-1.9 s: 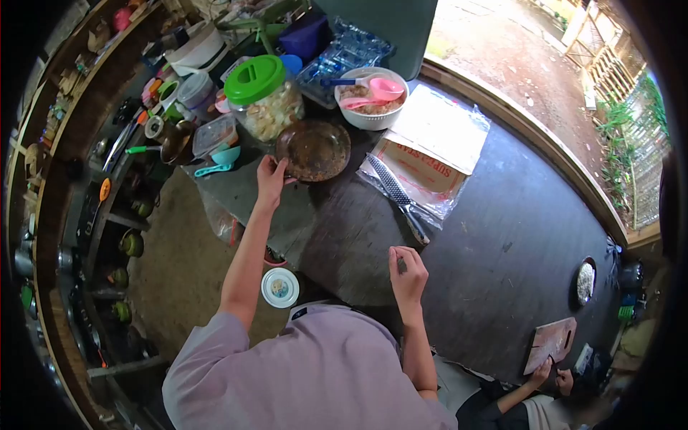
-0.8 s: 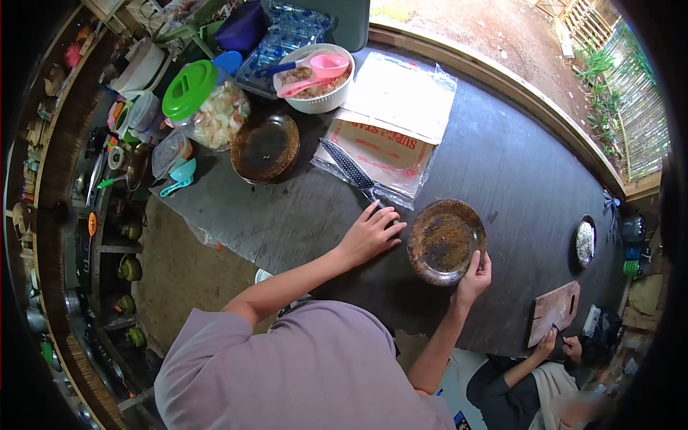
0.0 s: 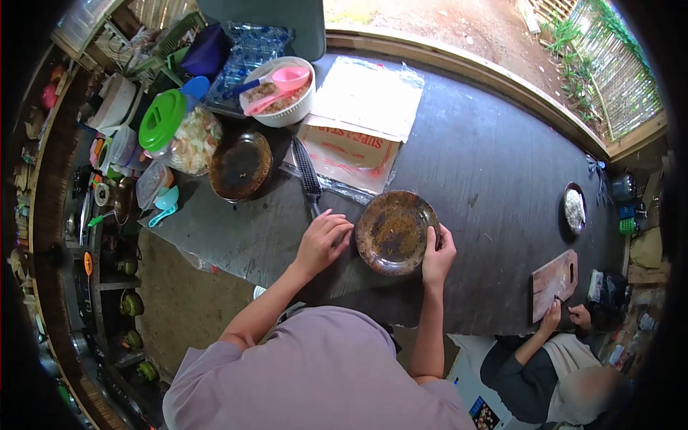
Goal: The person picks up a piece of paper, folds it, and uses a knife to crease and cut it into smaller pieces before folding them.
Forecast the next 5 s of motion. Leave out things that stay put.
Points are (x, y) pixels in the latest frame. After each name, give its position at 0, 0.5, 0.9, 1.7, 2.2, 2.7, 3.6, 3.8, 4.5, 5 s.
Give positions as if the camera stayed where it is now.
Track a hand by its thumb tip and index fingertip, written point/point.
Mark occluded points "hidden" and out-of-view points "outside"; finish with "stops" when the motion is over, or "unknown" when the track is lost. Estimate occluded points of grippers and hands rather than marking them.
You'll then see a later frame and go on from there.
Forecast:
narrow brown paper strip: (357, 116) (357, 116) (359, 116) (393, 201) (360, 198) (337, 181) (409, 151) (403, 145) hidden hidden
medium brown paper piece: (369, 96) (369, 96) (369, 96) (369, 96) (369, 96) (367, 95) (426, 101) (421, 133) (435, 153) (424, 146)
left hand: (348, 233)/(350, 224) (348, 120)/(346, 113) (366, 128)/(367, 119) (377, 181)/(374, 170) (353, 185)/(347, 174) (326, 168)/(310, 151) (382, 115)/(383, 117) (395, 122)/(398, 125) (415, 135)/(414, 134) (404, 137)/(399, 132)
right hand: (432, 225)/(434, 221) (429, 223)/(439, 218) (430, 186)/(437, 180) (408, 207)/(422, 187) (407, 214)/(417, 202) (387, 131)/(391, 128) (439, 144)/(436, 131) (412, 171)/(416, 159) (454, 162)/(463, 155) (457, 160)/(463, 154)

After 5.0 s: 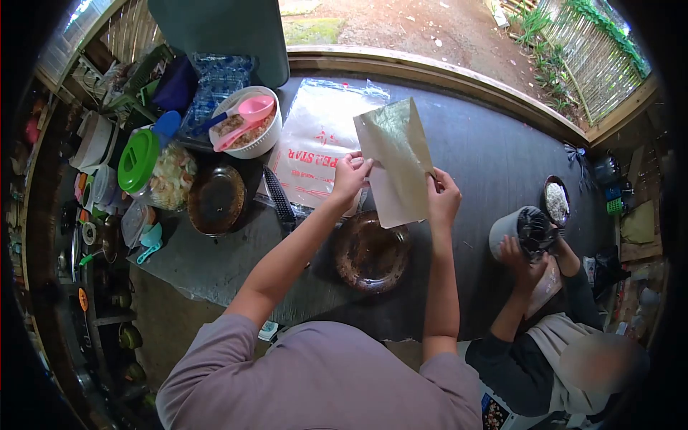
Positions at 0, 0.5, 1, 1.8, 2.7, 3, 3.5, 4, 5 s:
dimpled kitchen knife: (284, 211) (284, 211) (284, 211) (284, 211) (284, 211) (287, 212) (372, 176) (383, 152) (410, 155)
medium brown paper piece: (394, 162) (363, 169) (387, 191) (376, 234) (406, 190) (422, 180) stops
plastic pack of wrapping paper with red print: (323, 147) (323, 147) (323, 147) (323, 147) (323, 147) (323, 147) (323, 147) (315, 153) (314, 167)
left hand: (372, 156)/(367, 151) (359, 165)/(365, 169) (350, 173)/(357, 173) (375, 188)/(380, 197) (299, 242)/(273, 233) (304, 239)/(281, 230) (321, 232)/(316, 212) (293, 203)/(291, 198) (272, 217)/(273, 214)
right hand: (428, 173)/(433, 166) (384, 199)/(385, 174) (417, 220)/(423, 205) (389, 271)/(386, 249) (394, 192)/(410, 180) (293, 237)/(310, 236) (373, 188)/(374, 184) (392, 175)/(398, 167) (419, 184)/(430, 174)

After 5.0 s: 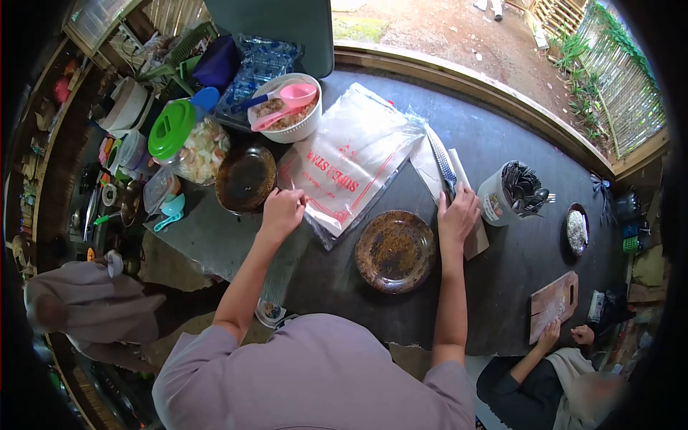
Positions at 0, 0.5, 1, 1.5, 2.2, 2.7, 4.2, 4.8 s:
dimpled kitchen knife: (443, 162) hidden hidden hidden hidden (446, 182) stops
large brown paper sheet: hidden hidden hidden hidden (356, 153) (378, 126) (352, 192) (343, 196)
left hand: (301, 203)/(302, 201) (346, 216)/(343, 190) (350, 220)/(346, 196) (350, 220)/(345, 194) (350, 221)/(343, 188) (351, 222)/(345, 191) (278, 215)/(313, 211) (276, 215)/(284, 217)
right hand: (448, 191)/(460, 183) (393, 114)/(400, 113) (388, 105)/(388, 109) (393, 119)/(395, 109) (401, 108)/(402, 108) (424, 85)/(426, 89) (385, 101)/(389, 102) (395, 147)/(407, 143)

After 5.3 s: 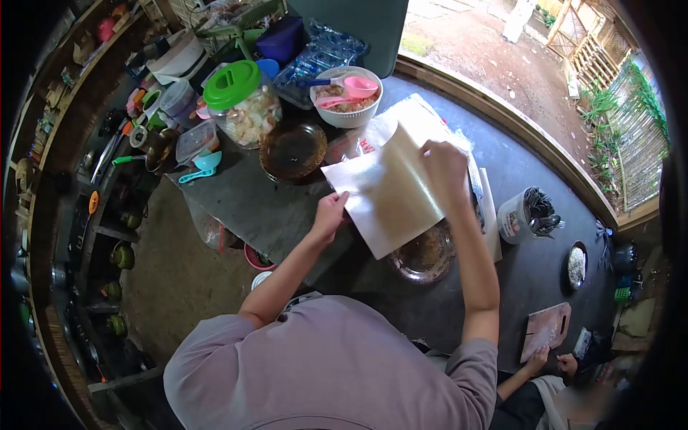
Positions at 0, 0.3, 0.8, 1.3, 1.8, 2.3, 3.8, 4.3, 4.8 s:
brown glass plate: (421, 250) (421, 250) (421, 250) (424, 247) (439, 272) (444, 273) stops
large brown paper sheet: (389, 193) (384, 191) (342, 174) (361, 180) (379, 206) stops
left hand: (347, 189)/(354, 194) (343, 186)/(357, 194) (311, 160)/(321, 168) (338, 158)/(347, 164) (362, 176)/(362, 183) (357, 181)/(362, 187) (372, 177)/(369, 155) (370, 174)/(368, 155) (373, 178)/(378, 157)
right hand: (426, 151)/(429, 154) (364, 210)/(366, 209) (457, 198)/(464, 201) (456, 251)/(460, 246) (461, 238)/(471, 232) (395, 189)/(412, 180) (373, 163)/(384, 143) (374, 172)/(384, 156) (378, 169)/(392, 151)

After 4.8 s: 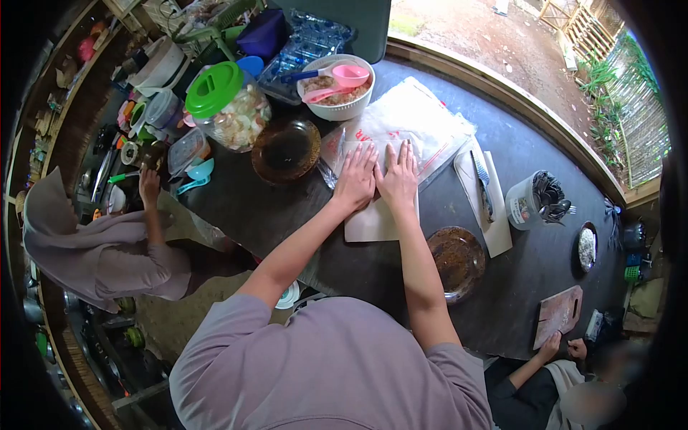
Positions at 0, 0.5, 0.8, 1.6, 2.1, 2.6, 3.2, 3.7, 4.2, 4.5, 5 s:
brown glass plate: (453, 263) (453, 263) (453, 263) (453, 263) (453, 263) (453, 263) (453, 263) (453, 263) (466, 281) stops
left hand: (373, 171)/(376, 148) (398, 152)/(403, 136) (401, 154)/(409, 136) (410, 166)/(410, 138) (414, 180)/(408, 139) (414, 179)/(410, 138) (418, 182)/(409, 135) (420, 186)/(406, 136) (410, 187)/(407, 147) (402, 215)/(399, 180) (376, 241)/(378, 228)
right hand: (377, 161)/(391, 141) (387, 161)/(399, 140) (381, 161)/(402, 140) (391, 189)/(411, 172) (393, 213)/(412, 196) (396, 230)/(416, 215) (398, 251)/(416, 237) (482, 286)/(502, 286) (488, 289)/(495, 287) (501, 253)/(508, 250) (480, 191)/(490, 188)

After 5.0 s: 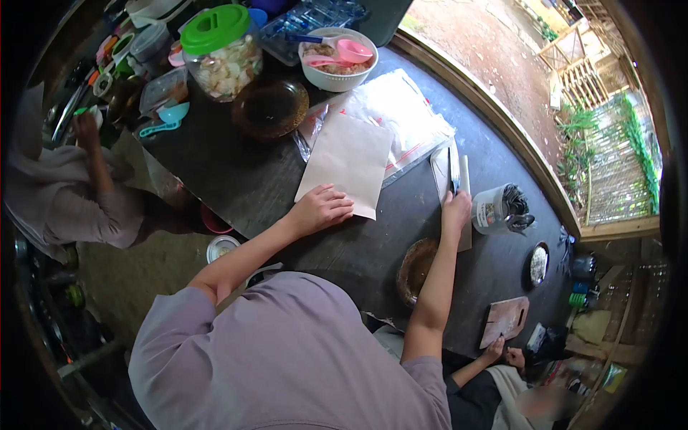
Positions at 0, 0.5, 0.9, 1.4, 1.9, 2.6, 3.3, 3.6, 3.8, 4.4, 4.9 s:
dimpled kitchen knife: (455, 177) (410, 237) (393, 251) (376, 238) (372, 238) (380, 235) (380, 226) (381, 217) (382, 215) (377, 211) (382, 202)
large brown paper sheet: (346, 163) (348, 149) (350, 147) (345, 150) (336, 157) (343, 155) stops
left hand: (346, 216)/(350, 203) (355, 193)/(355, 188) (355, 192)/(354, 186) (360, 182)/(361, 159) (358, 181)/(354, 149) (376, 179)/(374, 147) (377, 179)/(374, 147) (373, 180)/(373, 150) (373, 176)/(374, 147) (373, 157)/(374, 130) (375, 148)/(376, 119)
right hand: (450, 190)/(460, 189) (418, 261)/(425, 259) (399, 279)/(410, 275) (373, 263)/(384, 261) (369, 265)/(378, 262) (374, 260)/(383, 260) (375, 251)/(383, 255) (376, 246)/(382, 249) (376, 239)/(383, 242) (371, 237)/(378, 241) (379, 228)/(385, 231)

